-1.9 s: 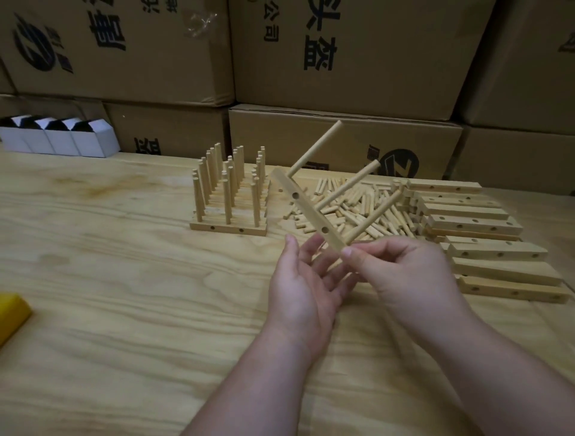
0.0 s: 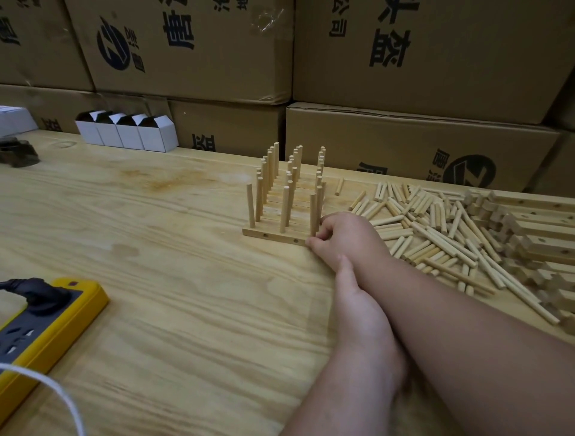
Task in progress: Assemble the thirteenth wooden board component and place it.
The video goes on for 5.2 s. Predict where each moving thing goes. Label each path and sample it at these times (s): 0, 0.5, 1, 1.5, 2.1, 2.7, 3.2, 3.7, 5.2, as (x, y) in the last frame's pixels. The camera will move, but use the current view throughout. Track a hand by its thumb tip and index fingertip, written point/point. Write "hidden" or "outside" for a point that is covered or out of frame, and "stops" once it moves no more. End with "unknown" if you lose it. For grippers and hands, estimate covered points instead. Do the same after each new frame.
drilled darker wooden bar: outside outside outside outside outside outside outside outside (505, 302)
right hand: (307, 238)/(320, 247) (308, 238)/(315, 242) (454, 289)/(454, 287) outside outside outside outside outside (501, 305)/(499, 311)

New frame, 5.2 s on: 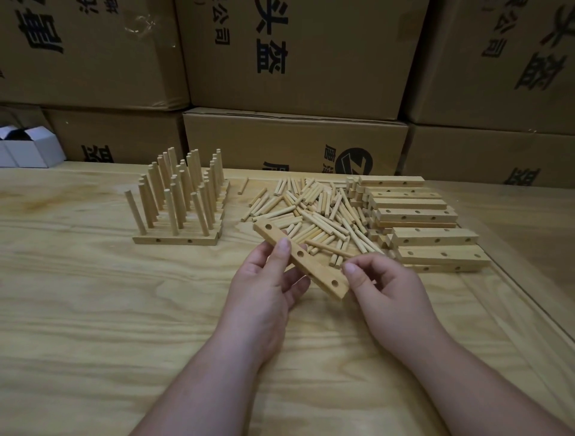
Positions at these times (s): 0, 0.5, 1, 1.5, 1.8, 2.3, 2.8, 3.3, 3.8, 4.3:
drilled darker wooden bar: (301, 259) (293, 263) (281, 269) (281, 273) (281, 274) (282, 275) (285, 276) (284, 280) (293, 280) (298, 283)
darker wooden dowel: (331, 249) (331, 249) (334, 257) (330, 270) (332, 269) (335, 275) (337, 266) (334, 237) (334, 241) (343, 240)
left hand: (287, 240)/(293, 234) (282, 236)/(288, 238) (272, 233)/(288, 242) (274, 236)/(292, 242) (275, 236)/(294, 243) (277, 237)/(296, 244) (280, 238)/(301, 242) (283, 242)/(299, 246) (304, 246)/(305, 248) (312, 251)/(313, 250)
right hand: (345, 266)/(341, 270) (324, 268)/(322, 253) (352, 266)/(350, 246) (351, 284)/(350, 280) (334, 278)/(341, 261) (349, 277)/(342, 270) (353, 268)/(346, 261) (354, 249)/(347, 238) (356, 247)/(345, 237) (360, 245)/(352, 234)

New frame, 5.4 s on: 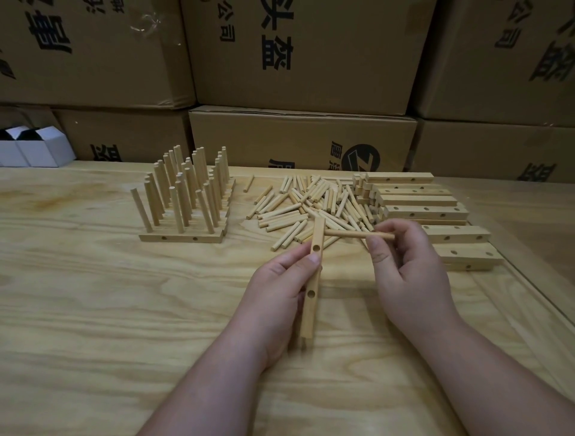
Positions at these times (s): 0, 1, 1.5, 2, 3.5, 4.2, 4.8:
drilled darker wooden bar: (313, 278) (315, 266) (307, 260) (309, 256) (305, 254) (301, 253) (297, 251)
darker wooden dowel: (358, 234) (362, 229) (310, 195) (297, 198) (289, 193) (289, 197) (277, 198)
wooden dowel: hidden hidden (376, 252) (369, 228) (317, 226) (322, 229) (314, 219)
wooden dowel: hidden hidden (394, 247) (408, 249) hidden (363, 259) (359, 241)
left hand: (323, 258)/(327, 246) (322, 261)/(327, 242) (305, 250)/(313, 240) (305, 250)/(303, 231) (302, 249)/(305, 238) (300, 247)/(294, 230) (296, 244)/(291, 232)
right hand: (368, 238)/(372, 234) (382, 234)/(376, 231) (372, 242)/(359, 238) (376, 232)/(368, 220) (385, 244)/(372, 262) (377, 235)/(357, 252) (337, 259)/(349, 243)

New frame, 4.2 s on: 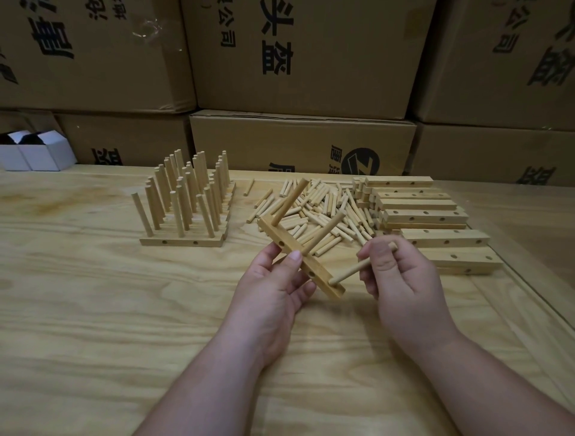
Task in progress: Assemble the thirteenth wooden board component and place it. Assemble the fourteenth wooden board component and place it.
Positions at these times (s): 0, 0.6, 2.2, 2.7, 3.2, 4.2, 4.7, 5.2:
drilled darker wooden bar: (301, 257) (297, 256) (172, 257) (168, 249) (173, 249) stops
drilled pale wooden bar: (455, 257) (455, 257) (455, 257) (455, 257) (455, 257) (455, 257) (445, 262) (343, 263)
darker wooden dowel: (289, 201) (277, 202) (132, 232) (132, 223) stops
wooden dowel: (322, 234) (314, 224) (172, 229) (168, 222) stops
wooden dowel: (363, 264) (359, 245) (210, 229) (207, 222) (202, 223) stops
right hand: (376, 240)/(357, 256) (337, 263)/(349, 247) (211, 252)/(218, 254) (200, 248)/(216, 250) (315, 251)/(317, 264) (426, 269)/(415, 249) (425, 267)/(412, 266) (343, 273)/(343, 269)

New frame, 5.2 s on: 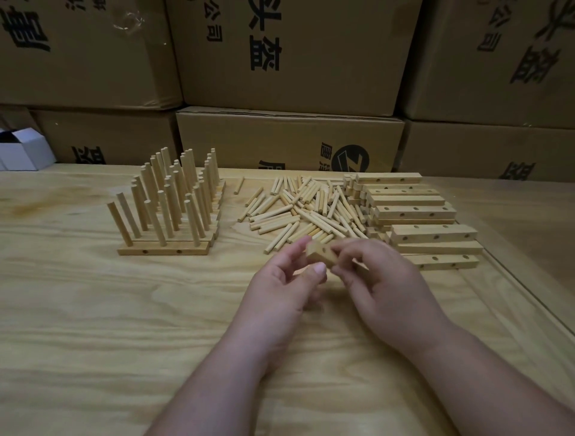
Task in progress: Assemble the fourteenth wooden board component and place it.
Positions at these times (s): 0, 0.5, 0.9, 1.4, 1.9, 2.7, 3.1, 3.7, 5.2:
drilled pale wooden bar: (337, 261) (310, 272) (313, 276) (309, 282) (290, 289) (289, 291) (291, 294) (288, 279) (302, 280)
pale wooden dowel: hidden hidden (352, 254) (344, 264) (338, 267) (323, 244) (329, 244) (311, 220) (312, 219)
pale wooden dowel: hidden hidden hidden hidden hidden hidden (360, 275) (371, 268) (335, 256)
left hand: (323, 265)/(320, 242) (287, 243)/(290, 238) (288, 242)/(291, 238) (283, 241)/(293, 240) (274, 237)/(290, 233) (288, 238)/(289, 233) (297, 242)/(298, 236) (285, 249)/(283, 235) (296, 254)/(291, 238)
right hand: (338, 270)/(338, 267) (337, 269)/(344, 235) (347, 269)/(350, 249) (353, 267)/(358, 262) (349, 270)/(348, 268) (353, 248)/(346, 242) (358, 242)/(349, 237) (357, 263)/(360, 258) (357, 246)/(353, 241)

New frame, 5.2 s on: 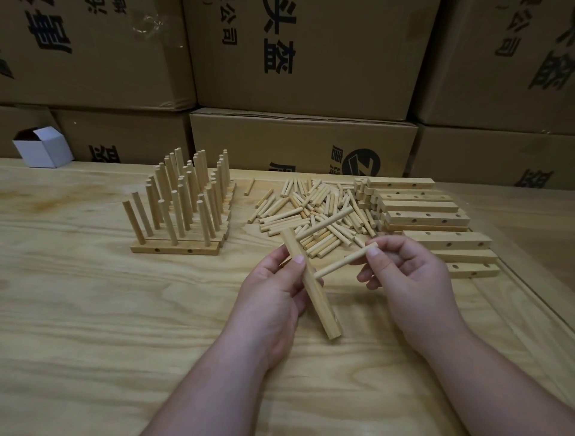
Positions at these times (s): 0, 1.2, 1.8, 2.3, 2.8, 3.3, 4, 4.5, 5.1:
drilled pale wooden bar: (312, 284) (316, 273) (303, 265) (292, 261) (270, 259) (273, 256) (302, 266) (322, 280) (313, 215)
pale wooden dowel: (323, 223) (344, 218) (311, 206) (307, 205) (275, 200) (291, 201) (332, 209) (380, 236) (306, 161)
pale wooden dowel: (346, 261) (352, 260) (332, 239) (324, 237) (291, 233) (304, 237) (324, 241) (349, 266) (347, 185)
pale wooden dowel: (362, 245) (362, 245) (362, 245) (361, 264) (315, 273) (319, 280) (318, 284) (318, 306) (384, 207)
left hand: (306, 257)/(302, 241) (325, 268)/(313, 247) (306, 257)/(302, 243) (288, 246)/(290, 240) (260, 241)/(277, 245) (264, 237)/(277, 240) (300, 255)/(304, 239) (304, 257)/(343, 259) (350, 300)/(365, 293)
right hand: (368, 252)/(365, 246) (383, 246)/(378, 271) (366, 265)/(358, 260) (377, 272)/(378, 269) (344, 273)/(336, 269) (338, 274)/(330, 268) (372, 253)/(364, 232) (355, 262)/(349, 233) (350, 243)/(358, 229)

